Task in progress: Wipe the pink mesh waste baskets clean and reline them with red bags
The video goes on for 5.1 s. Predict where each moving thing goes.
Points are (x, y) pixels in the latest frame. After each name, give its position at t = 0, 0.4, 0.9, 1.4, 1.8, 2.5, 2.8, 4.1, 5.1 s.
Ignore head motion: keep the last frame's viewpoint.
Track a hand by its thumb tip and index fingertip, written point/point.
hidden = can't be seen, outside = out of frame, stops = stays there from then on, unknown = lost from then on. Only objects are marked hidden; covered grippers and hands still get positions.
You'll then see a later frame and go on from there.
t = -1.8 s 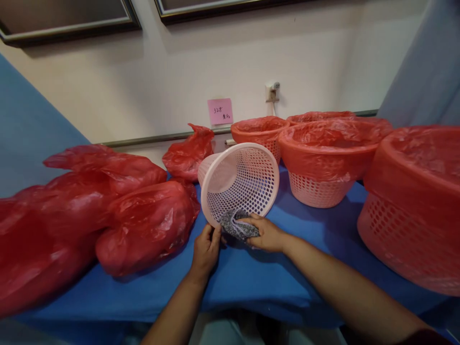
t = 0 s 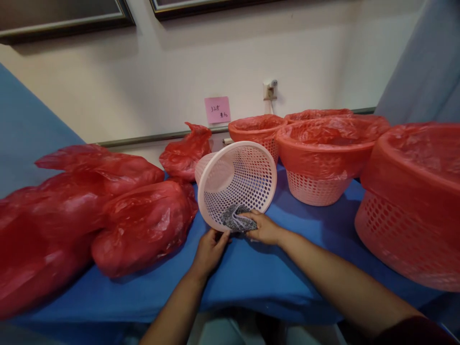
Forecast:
gray speckled cleaning cloth: (238, 219) (267, 184) (254, 195) (257, 196) (259, 197) (238, 220) (244, 207) (254, 196) (238, 220)
left hand: (230, 231)/(230, 231) (222, 227)/(221, 232) (217, 225)/(219, 234) (233, 232)/(233, 232) (226, 228)/(225, 231) (223, 228)/(224, 232) (224, 229)/(223, 231) (227, 230)/(227, 233) (230, 231)/(228, 233)
right hand: (248, 235)/(236, 218) (271, 205)/(263, 188) (261, 214)/(252, 197) unknown

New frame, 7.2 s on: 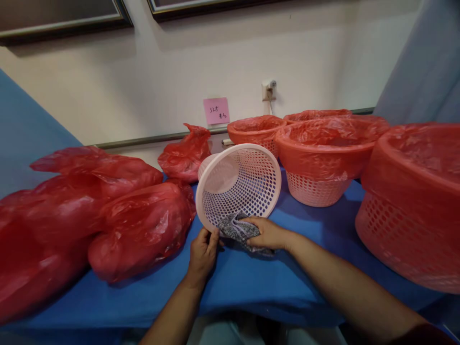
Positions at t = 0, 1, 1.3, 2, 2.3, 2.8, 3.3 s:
gray speckled cleaning cloth: (239, 230) (265, 185) (242, 222) (238, 224) (241, 222) (237, 224) (257, 200)
left hand: (219, 229)/(219, 237) (222, 230)/(220, 234) (218, 229)/(217, 235) (221, 230)/(220, 228) (225, 230)/(225, 232) (212, 229)/(211, 233) (204, 228)/(202, 227)
right hand: (249, 240)/(237, 221) (269, 205)/(264, 187) (253, 232)/(243, 217) (244, 237)/(235, 220) (253, 228)/(243, 215) (248, 235)/(240, 217) (268, 211)/(263, 193)

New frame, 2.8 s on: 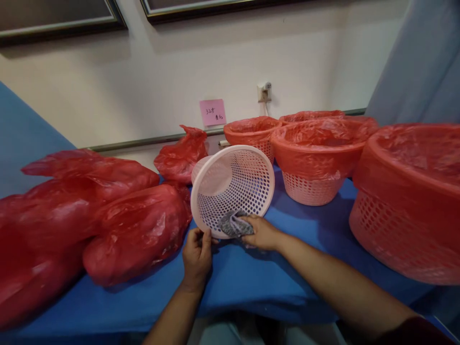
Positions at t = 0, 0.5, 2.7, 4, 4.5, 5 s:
pale pink mesh waste basket: (232, 190) (230, 192) (228, 198) (214, 188) (224, 185) (226, 185)
gray speckled cleaning cloth: (235, 225) (254, 201) (197, 171) (248, 238) (209, 240) (187, 226)
left hand: (210, 230)/(208, 234) (202, 230)/(200, 229) (202, 231)/(206, 240) (198, 228)/(205, 234) (203, 235)/(211, 232) (213, 234)/(214, 227)
right hand: (246, 236)/(237, 218) (265, 211)/(260, 194) (218, 191)/(206, 176) (246, 239)/(240, 228) (205, 246)/(201, 224) (199, 233)/(193, 227)

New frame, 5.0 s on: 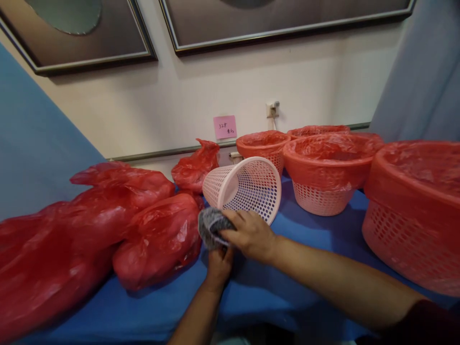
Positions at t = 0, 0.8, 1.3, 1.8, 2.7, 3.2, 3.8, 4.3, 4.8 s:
pale pink mesh waste basket: (244, 192) (247, 199) (240, 199) (231, 195) (240, 199) (240, 199) (235, 203) stops
gray speckled cleaning cloth: (214, 228) (212, 184) (272, 166) (257, 171) (216, 185) (254, 248) (260, 186) (264, 160) (249, 230)
left hand: (234, 238)/(233, 232) (233, 237)/(234, 232) (232, 238)/(232, 239) (231, 236)/(231, 237) (237, 245)/(237, 235) (238, 253)/(239, 239) (227, 243)/(229, 236) stops
right hand: (226, 235)/(218, 230) (229, 187)/(219, 181) (273, 178)/(275, 164) unknown

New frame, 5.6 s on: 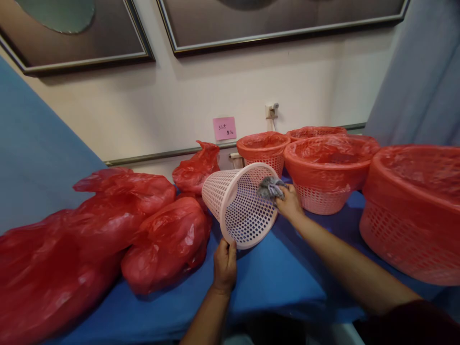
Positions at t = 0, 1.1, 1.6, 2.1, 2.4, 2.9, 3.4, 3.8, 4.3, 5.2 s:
pale pink mesh waste basket: (242, 204) (242, 203) (243, 199) (241, 197) (243, 201) (245, 199) (240, 191) (235, 183) (240, 185) (247, 189)
gray speckled cleaning cloth: (271, 189) (280, 183) (254, 247) (235, 236) (267, 223) (258, 241) (289, 218) (285, 222) (280, 229) (291, 234)
left hand: (235, 242)/(238, 244) (233, 239)/(235, 236) (233, 236)/(236, 236) (226, 240)/(234, 241) (236, 241)/(237, 241) (241, 236)/(237, 240) (229, 224)/(230, 232) (217, 192)/(222, 200) unknown
right hand: (277, 199)/(274, 188) (278, 192)/(285, 183) (259, 260)/(252, 242) (251, 241)/(235, 234) (282, 230)/(269, 224) (273, 253)/(258, 239) (293, 220)/(289, 208) (288, 221)/(288, 210) (285, 231)/(287, 219) (269, 252)/(257, 245)

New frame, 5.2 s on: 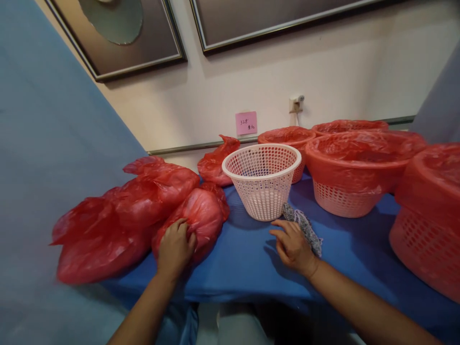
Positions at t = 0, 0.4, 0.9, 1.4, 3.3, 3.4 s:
empty red plastic bag: (219, 197) (218, 199) (222, 201) (231, 211) (263, 239) (264, 241)
filled red plastic bag: (194, 223) (190, 228) (191, 228) (190, 233) (191, 228) (191, 228)
left hand: (192, 232)/(190, 227) (191, 236)/(191, 234) (196, 237)/(195, 234) (198, 241)/(197, 236) unknown
right hand: (279, 241)/(268, 232) (224, 234)/(221, 226) (242, 244)/(235, 231) (249, 248)/(241, 241) (293, 260)/(280, 230) (292, 254)/(283, 232)

